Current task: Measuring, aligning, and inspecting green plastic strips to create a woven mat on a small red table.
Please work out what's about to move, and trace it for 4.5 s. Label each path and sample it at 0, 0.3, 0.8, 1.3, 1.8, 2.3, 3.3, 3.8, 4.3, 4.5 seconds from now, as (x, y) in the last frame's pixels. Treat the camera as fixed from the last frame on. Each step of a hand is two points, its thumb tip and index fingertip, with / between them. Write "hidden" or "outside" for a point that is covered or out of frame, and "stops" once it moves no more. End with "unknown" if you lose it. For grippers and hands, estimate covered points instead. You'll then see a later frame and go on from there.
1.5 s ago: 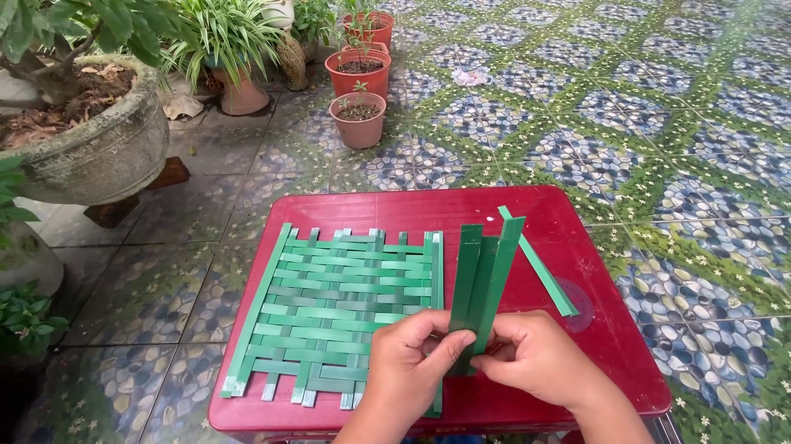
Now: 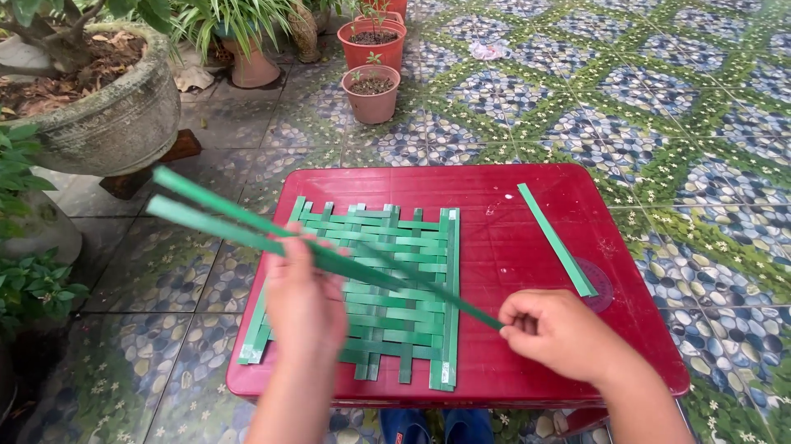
light green plastic strip with white marks: (266, 227) (302, 237) (399, 265) (474, 319) (528, 274) (539, 265) (471, 262) (469, 261) (473, 255) (477, 258)
dark green plastic strip with white tip: (272, 245) (296, 249) (386, 273) (457, 312) (434, 291) (389, 271) (329, 257) (330, 256) (325, 257) (321, 253)
plain dark green plastic strips: (402, 271) (546, 230) (564, 234) (566, 210) stops
left hand: (293, 240)/(300, 232) (306, 241)/(313, 232) (402, 265)/(411, 255) (478, 318)/(474, 326) (458, 323)/(458, 333) (423, 298)/(433, 299) (370, 272)/(368, 275) (366, 270)/(364, 274) (360, 254)/(368, 256) (364, 257)/(367, 249)
right hand: (508, 334)/(508, 341) (580, 279)/(572, 276) (595, 259)/(594, 255) (476, 292)/(478, 305) (538, 256)/(534, 254) (560, 253)/(548, 245) (558, 253)/(565, 250) (555, 255)/(560, 250) (560, 258)/(564, 249) (564, 262)/(563, 250)

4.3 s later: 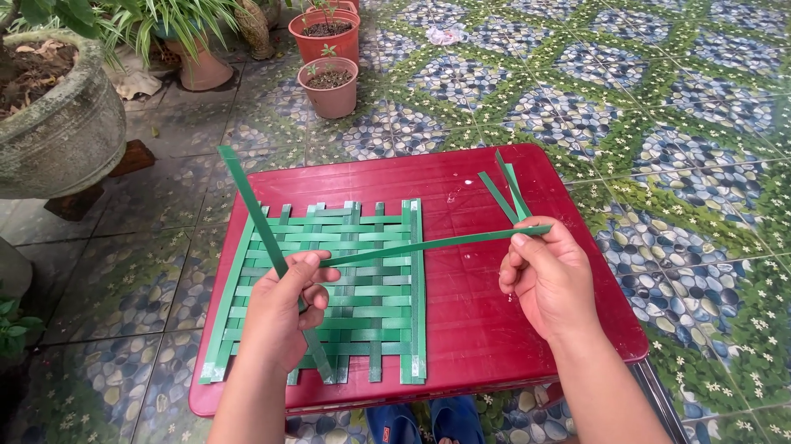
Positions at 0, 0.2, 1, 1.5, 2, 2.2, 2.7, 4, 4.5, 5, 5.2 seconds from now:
light green plastic strip with white marks: (430, 245) (434, 248) (435, 244) (436, 247) (440, 239) (446, 243) (477, 255) (466, 225) (452, 205) (453, 211) (449, 218)
dark green plastic strip with white tip: (278, 263) (273, 259) (278, 253) (282, 254) (281, 250) (281, 247) (316, 250) (315, 254) (305, 249) (304, 246) (299, 250)
left hand: (315, 256)/(325, 257) (318, 259)/(323, 250) (320, 262)/(335, 250) (322, 266)/(340, 255) (324, 258)/(336, 244) (332, 265)/(344, 250) (364, 275)/(372, 261) (370, 283)/(369, 262) (361, 272)/(358, 251) (362, 275)/(357, 253) (360, 278)/(355, 255)
right hand: (516, 239)/(519, 230) (519, 243)/(517, 231) (525, 235)/(528, 217) (537, 235)/(526, 219) (541, 230)/(534, 217) (542, 227)/(534, 219) (514, 241)/(504, 230) (552, 290)/(536, 319) unknown

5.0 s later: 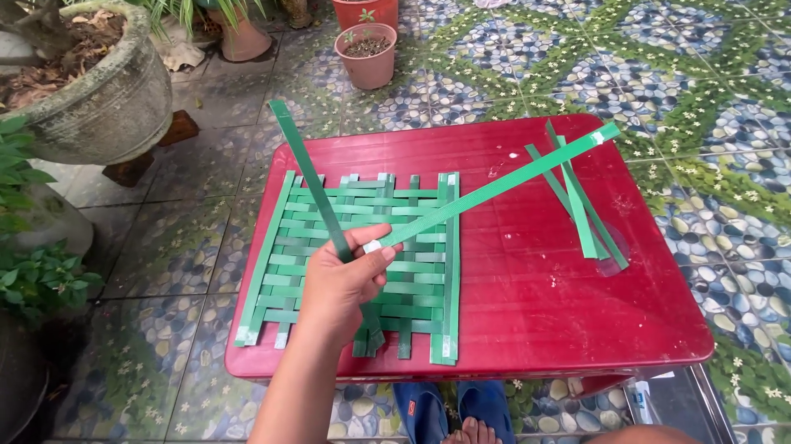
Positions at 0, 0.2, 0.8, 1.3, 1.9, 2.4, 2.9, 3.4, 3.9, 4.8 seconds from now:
light green plastic strip with white marks: (492, 190) (487, 197) (562, 249) (563, 250) (548, 238) (488, 244) (455, 258) (468, 262) (484, 262) (479, 263)
dark green plastic strip with white tip: (330, 222) (324, 226) (356, 232) (358, 233) (391, 266) (397, 269) (409, 261) (403, 279) (406, 276) (414, 285)
left hand: (389, 255)/(385, 231) (387, 258)/(383, 234) (407, 272)/(413, 256) (403, 271)/(409, 272) (408, 271)/(422, 285) (398, 268)/(439, 262) (410, 264)/(421, 254) (406, 257)/(440, 252) (410, 258)/(435, 249) (420, 265)/(435, 259)
right hand: (726, 318)/outside (629, 307)/(665, 415) (500, 253)/(479, 258) (494, 256)/(477, 272) (507, 246)/(492, 261) (499, 250)/(469, 281) (448, 286)/(436, 269) (474, 266)/(452, 274) (481, 262)/(458, 271) (479, 259)/(448, 272)

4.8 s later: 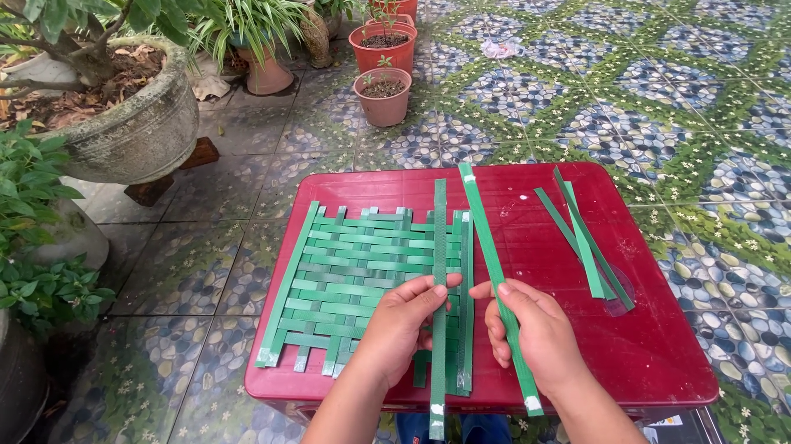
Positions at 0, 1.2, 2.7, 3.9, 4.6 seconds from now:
light green plastic strip with white marks: (499, 289) (469, 306) (463, 302) (462, 308) (468, 305)
right hand: (499, 285)/(470, 296) (463, 315)/(458, 312) (465, 314)/(460, 300) (460, 318)/(458, 301) (464, 311)/(458, 297)

